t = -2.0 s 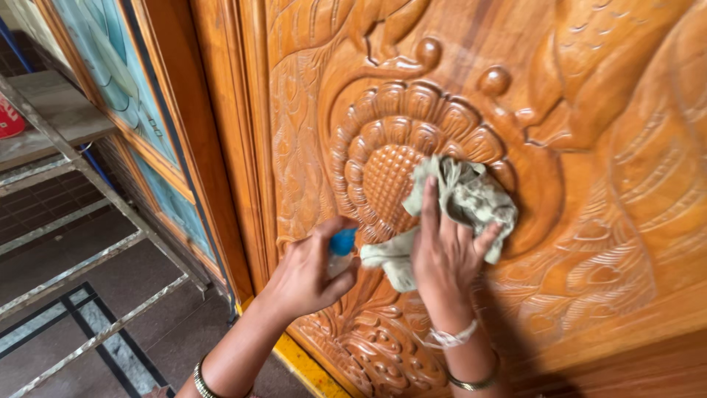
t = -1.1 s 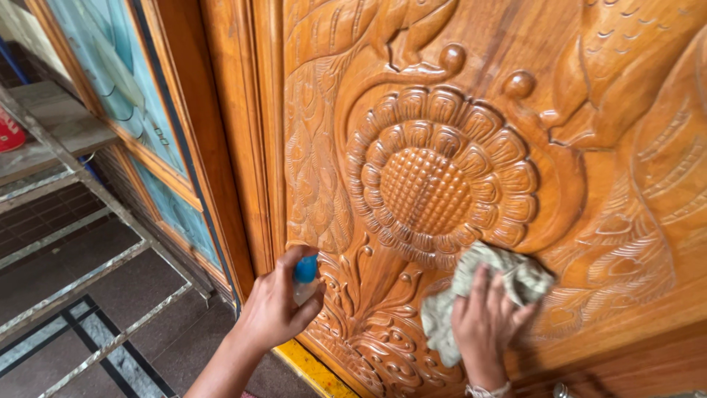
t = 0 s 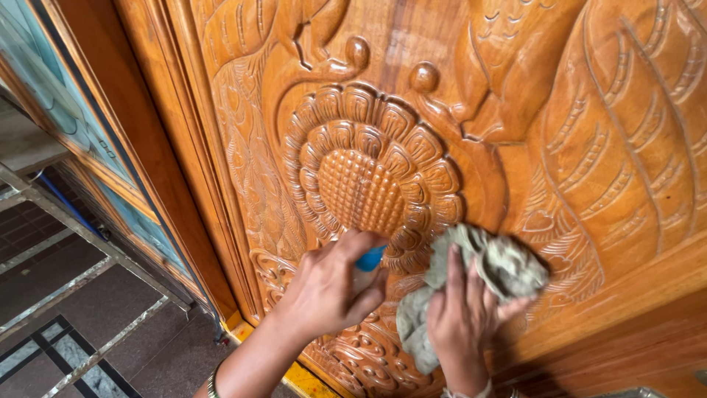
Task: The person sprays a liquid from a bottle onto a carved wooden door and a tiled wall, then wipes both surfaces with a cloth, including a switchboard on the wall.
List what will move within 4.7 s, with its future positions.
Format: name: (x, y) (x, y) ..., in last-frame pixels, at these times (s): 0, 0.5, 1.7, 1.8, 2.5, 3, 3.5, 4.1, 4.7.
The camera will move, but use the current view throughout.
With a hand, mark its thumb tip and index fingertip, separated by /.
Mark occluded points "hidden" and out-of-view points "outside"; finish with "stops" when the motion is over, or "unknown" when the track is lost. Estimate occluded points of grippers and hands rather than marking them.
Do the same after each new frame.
small clear spray bottle with blue nozzle: (363, 273) (316, 299) (259, 328) (241, 326) (161, 335) (185, 287) (175, 204) (145, 183) (142, 194)
pale grey-green cleaning cloth: (473, 282) (453, 284) (416, 272) (416, 247) (310, 229) (339, 250) (341, 129) (231, 139) (244, 117)
left hand: (383, 272)/(375, 236) (336, 296)/(321, 260) (281, 328)/(259, 286) (268, 323)/(239, 284) (189, 330)/(152, 296) (207, 280)/(177, 247) (196, 202)/(169, 168) (169, 182)/(141, 148) (162, 194)/(139, 161)
right hand: (449, 282)/(466, 247) (431, 280)/(449, 237) (384, 269)/(400, 233) (392, 240)/(404, 200) (294, 219)/(267, 192) (328, 249)/(309, 221) (328, 130)/(313, 85) (245, 107)/(230, 74) (240, 105)/(243, 75)

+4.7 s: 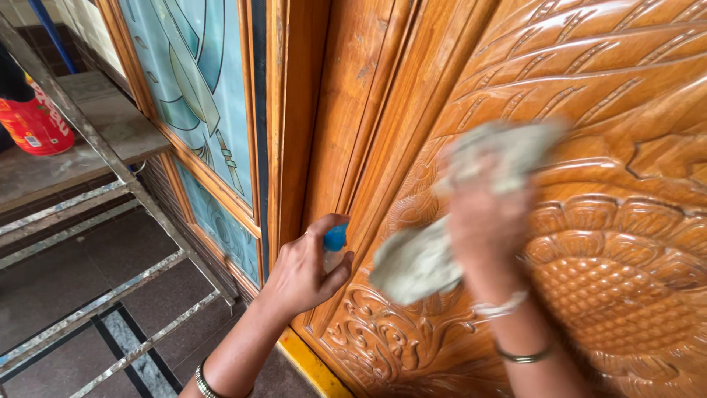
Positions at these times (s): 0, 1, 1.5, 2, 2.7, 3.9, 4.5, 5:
small clear spray bottle with blue nozzle: (333, 255) (355, 210) (306, 236) (281, 247) (287, 187) (246, 205) (242, 180) (223, 184)
pale grey-green cleaning cloth: (475, 193) (433, 255) (392, 236) (460, 166) (372, 214) (343, 259) (354, 147) (311, 184)
left hand: (349, 255)/(336, 218) (371, 213)/(360, 170) (322, 237)/(306, 198) (299, 248)/(281, 209) (304, 187)/(286, 144) (262, 204)/(244, 168) (265, 179)/(234, 141) (243, 186)/(219, 150)
right hand: (471, 178)/(487, 146) (425, 249)/(402, 220) (394, 239)/(385, 196) (440, 165)/(446, 130) (364, 203)/(359, 186) (340, 259)/(339, 250) (335, 152)/(333, 125) (312, 177)/(299, 143)

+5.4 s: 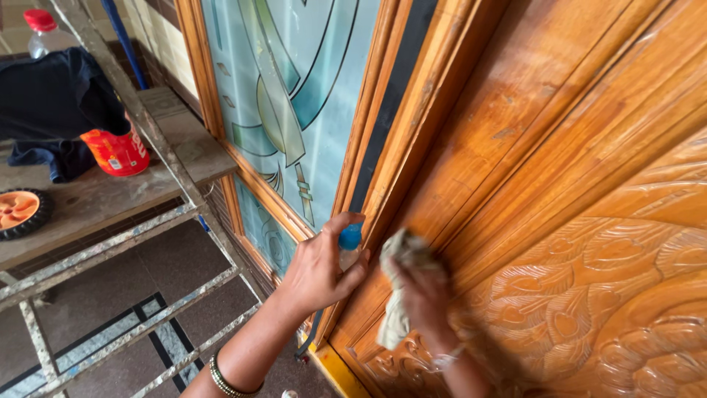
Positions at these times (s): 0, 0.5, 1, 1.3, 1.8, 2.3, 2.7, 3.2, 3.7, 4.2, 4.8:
small clear spray bottle with blue nozzle: (348, 253) (371, 248) (336, 205) (314, 200) (246, 221) (219, 229) (233, 223) (242, 214) (248, 194) (220, 165) (216, 110)
pale grey-green cleaning cloth: (403, 276) (473, 152) (403, 281) (413, 262) (388, 210) (337, 297) (278, 320) (265, 289) (271, 274) (313, 266) (312, 257)
left hand: (363, 251)/(350, 215) (385, 250)/(373, 210) (353, 200)/(334, 167) (332, 197)/(309, 158) (268, 222)/(241, 180) (243, 237)/(214, 191) (258, 227)/(229, 185) (259, 208)/(227, 178) (275, 199)/(233, 160) (242, 171)/(213, 129) (233, 118)/(212, 73)
right hand: (407, 268)/(390, 254) (455, 158)/(461, 110) (404, 282)/(389, 270) (434, 259)/(416, 237) (377, 216)/(365, 202) (337, 300)/(328, 292) (287, 310)/(274, 295) (276, 266)/(266, 244) (278, 254)/(272, 228) (328, 255)/(317, 257) (337, 234)/(335, 227)

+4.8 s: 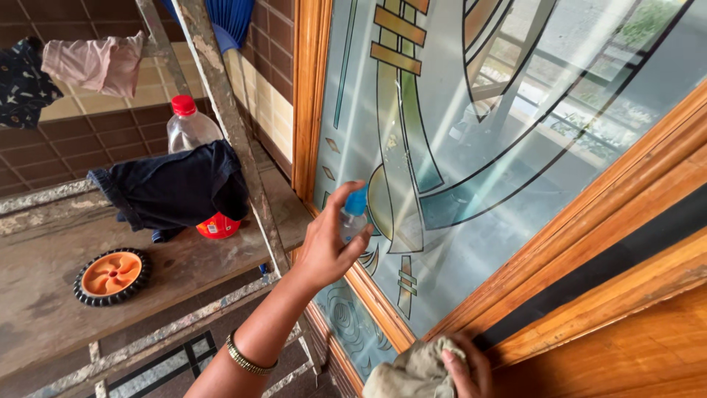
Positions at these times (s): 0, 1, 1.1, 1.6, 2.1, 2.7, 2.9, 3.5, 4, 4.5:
small clear spray bottle with blue nozzle: (352, 220) (307, 244) (305, 240) (321, 188) (274, 188) (247, 205) (278, 168) (263, 154) (235, 190) (281, 197)
pale grey-green cleaning cloth: (418, 373) (399, 301) (419, 268) (533, 156) (471, 135) (385, 217) (522, 123) (472, 21) (343, 240) (341, 255)
left hand: (367, 228)/(354, 182) (324, 254)/(308, 203) (324, 251)/(309, 197) (335, 198)/(320, 155) (295, 193)/(263, 145) (266, 212)/(239, 157) (294, 177)/(273, 126) (285, 163)/(255, 109) (255, 199)/(231, 149) (298, 205)/(278, 156)
right hand: (450, 350)/(443, 336) (433, 260)/(408, 252) (467, 240)/(434, 224) (532, 180)/(519, 135) (444, 153)/(445, 110) (389, 208)/(389, 204) (542, 124)/(517, 72) (444, 36)/outside (340, 260)/(336, 238) (340, 278)/(332, 266)

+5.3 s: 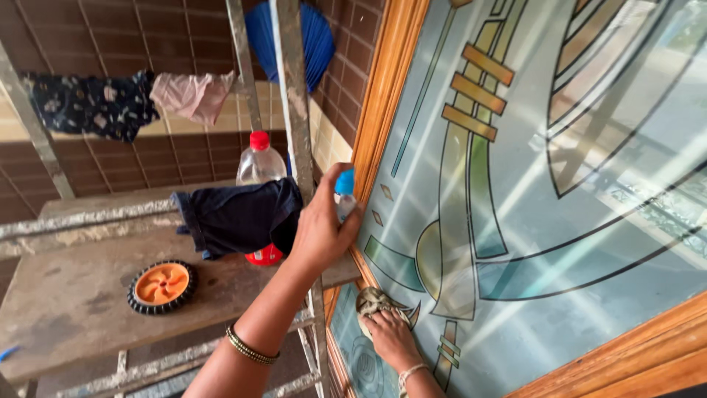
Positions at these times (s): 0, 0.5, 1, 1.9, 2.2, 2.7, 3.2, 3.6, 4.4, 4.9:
small clear spray bottle with blue nozzle: (344, 200) (323, 214) (324, 231) (305, 246) (301, 254) (296, 261) (315, 268) (311, 267) (371, 180) (377, 150)
pale grey-green cleaning cloth: (376, 306) (520, 172) (378, 195) (411, 93) (368, 216) (391, 155) (417, 171) (368, 308) (423, 285) (368, 261)
left hand: (357, 207)/(342, 160) (343, 219)/(316, 172) (340, 239)/(319, 192) (321, 253)/(301, 207) (317, 260)/(298, 213) (313, 269)/(293, 220) (330, 279)/(316, 230) (328, 276)/(315, 227) (382, 189)/(375, 144) (389, 156)/(377, 115)
right hand: (375, 325)/(362, 315) (543, 213)/(546, 168) (385, 205)/(380, 181) (404, 107)/(399, 87) (369, 227)/(367, 214) (406, 162)/(402, 146) (417, 183)/(422, 157) (377, 302)/(371, 277) (451, 283)/(453, 264) (398, 240)/(387, 223)

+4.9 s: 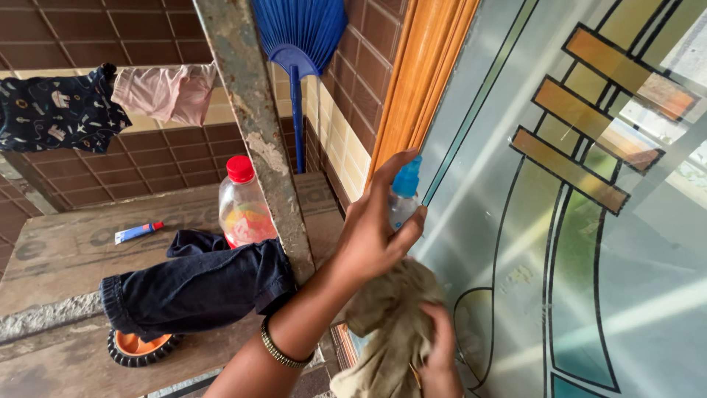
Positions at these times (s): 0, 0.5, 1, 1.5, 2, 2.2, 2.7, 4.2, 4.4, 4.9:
small clear spray bottle with blue nozzle: (403, 203) (368, 201) (378, 203) (373, 202) (367, 204) (367, 205) (367, 204) (372, 197) stops
pale grey-green cleaning cloth: (389, 326) (408, 210) (439, 187) (385, 279) (394, 224) (356, 297) (441, 106) (369, 319) stops
left hand: (421, 211)/(403, 150) (394, 206)/(352, 153) (396, 210)/(363, 148) (394, 211)/(362, 149) (393, 211)/(358, 151) (393, 212)/(359, 151) (391, 211)/(358, 150) (388, 197)/(360, 147) (387, 192)/(363, 144) (387, 197)/(367, 144)
right hand: (429, 301)/(415, 270) (438, 173)/(419, 168) (494, 166)/(466, 145) (417, 241)/(395, 235) (422, 181)/(399, 177) (390, 230)/(370, 208) (486, 84)/(454, 66) (401, 271)/(383, 271) (394, 282)/(379, 277) (388, 283)/(387, 259)

